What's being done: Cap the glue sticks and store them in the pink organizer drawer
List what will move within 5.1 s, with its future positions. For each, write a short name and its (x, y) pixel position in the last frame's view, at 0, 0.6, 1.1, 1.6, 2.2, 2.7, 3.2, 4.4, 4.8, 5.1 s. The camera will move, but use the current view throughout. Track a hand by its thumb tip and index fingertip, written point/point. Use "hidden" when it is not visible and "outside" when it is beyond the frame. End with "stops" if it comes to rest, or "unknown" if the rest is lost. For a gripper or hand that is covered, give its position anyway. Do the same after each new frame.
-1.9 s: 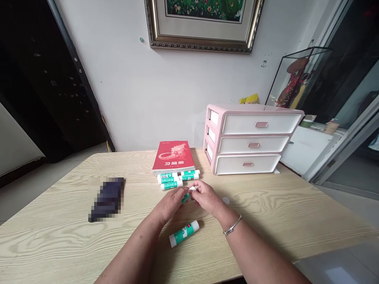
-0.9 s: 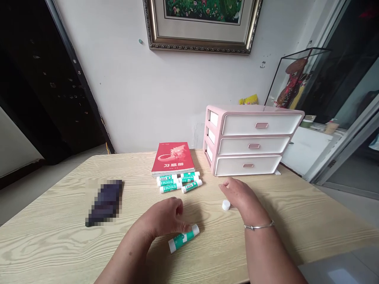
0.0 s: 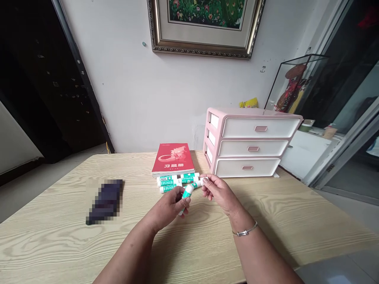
large green and white glue stick: (185, 198) (188, 196) (187, 195) (184, 194) (163, 191) (163, 193) (173, 197) stops
white glue stick cap: (205, 181) (197, 185) (193, 189) (188, 189) (163, 184) (163, 186) (181, 194) stops
left hand: (191, 197)/(189, 199) (193, 196)/(192, 200) (192, 197)/(192, 201) (188, 189)/(185, 202) (164, 180)/(166, 198) (164, 180)/(164, 197) (173, 202)/(173, 200) (164, 185)/(166, 187) stops
right hand: (203, 178)/(199, 177) (200, 181)/(192, 179) (194, 188)/(187, 181) (195, 187)/(189, 177) (206, 177)/(197, 180) (206, 177)/(198, 180) (207, 175)/(199, 180) (250, 169)/(248, 172) (244, 166)/(245, 168) unknown

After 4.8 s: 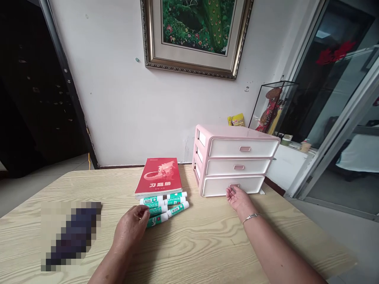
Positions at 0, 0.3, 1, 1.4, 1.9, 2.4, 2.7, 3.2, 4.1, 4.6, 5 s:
large green and white glue stick: (156, 220) (156, 220) (156, 220) (156, 220) (156, 220) (159, 221) (164, 218) (157, 240) outside stops
green and white glue stick: (178, 209) (178, 209) (178, 209) (178, 209) (176, 210) (175, 207) (174, 209) (177, 229) (179, 253) (181, 255) (195, 223)
green and white glue stick: (176, 196) (176, 196) (176, 196) (176, 196) (176, 196) (176, 196) (175, 196) (179, 210) (181, 226) (185, 231) (185, 231)
green and white glue stick: (175, 201) (175, 201) (175, 201) (175, 201) (175, 201) (172, 203) (173, 203) (174, 218) (174, 231) stops
green and white glue stick: (156, 211) (156, 211) (156, 211) (156, 211) (156, 211) (156, 214) (156, 215) (152, 235) (154, 268) outside outside
green and white glue stick: (153, 205) (153, 205) (153, 205) (153, 205) (153, 205) (151, 207) (155, 208) (153, 224) (153, 247) (148, 259) (148, 259)
green and white glue stick: (151, 200) (151, 200) (151, 200) (151, 200) (151, 200) (151, 200) (155, 200) (155, 214) (156, 226) stops
white drawer with pink handle: (234, 185) (236, 189) (245, 201) (250, 208) stops
left hand: (147, 210)/(149, 211) (148, 210)/(150, 211) (146, 209)/(148, 210) (145, 210)/(148, 209) (145, 212)/(148, 208) (148, 210)/(147, 200) (153, 210)/(150, 197) (160, 220)/(155, 215) (161, 224)/(151, 229) (155, 228)/(157, 220) (156, 227)/(158, 222)

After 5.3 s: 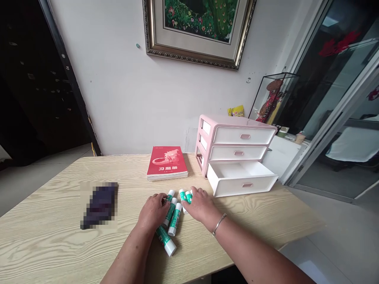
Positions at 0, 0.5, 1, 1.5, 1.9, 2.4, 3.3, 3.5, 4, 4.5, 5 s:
green and white glue stick: (193, 196) (194, 195) (219, 160) hidden hidden hidden hidden hidden hidden hidden hidden
green and white glue stick: (189, 198) (192, 197) (218, 161) (223, 170) hidden hidden hidden hidden hidden hidden hidden
green and white glue stick: (184, 198) (189, 199) (216, 163) (221, 172) hidden hidden hidden hidden hidden hidden hidden
green and white glue stick: (175, 219) (175, 219) (175, 219) (175, 219) (175, 219) (180, 227) (219, 167) (228, 169) (220, 174) hidden hidden
green and white glue stick: (170, 212) (170, 212) (170, 212) (170, 212) (170, 212) (174, 217) (216, 166) (225, 168) (219, 172) hidden hidden
right hand: (185, 203)/(191, 193) (196, 206)/(192, 193) (222, 170)/(215, 158) (227, 178)/(222, 173) (225, 169)/(219, 166) (186, 228)/(173, 222) (223, 172)/(214, 164) (233, 176)/(226, 173) (220, 180)/(222, 178) (218, 170)/(217, 167) (164, 241)/(164, 232)

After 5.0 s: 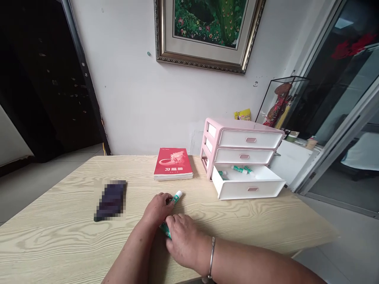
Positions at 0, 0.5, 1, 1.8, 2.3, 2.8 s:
large green and white glue stick: (167, 232) (183, 216) (200, 194) hidden hidden hidden
green and white glue stick: (174, 200) (179, 211) (196, 191) hidden hidden hidden
left hand: (173, 201)/(173, 201) (177, 201)/(176, 212) (176, 198)/(175, 207) stops
right hand: (168, 239)/(169, 230) (182, 222)/(177, 210) (203, 197)/(195, 188) (230, 185)/(227, 181) (244, 181)/(247, 172) (236, 183)/(257, 182)

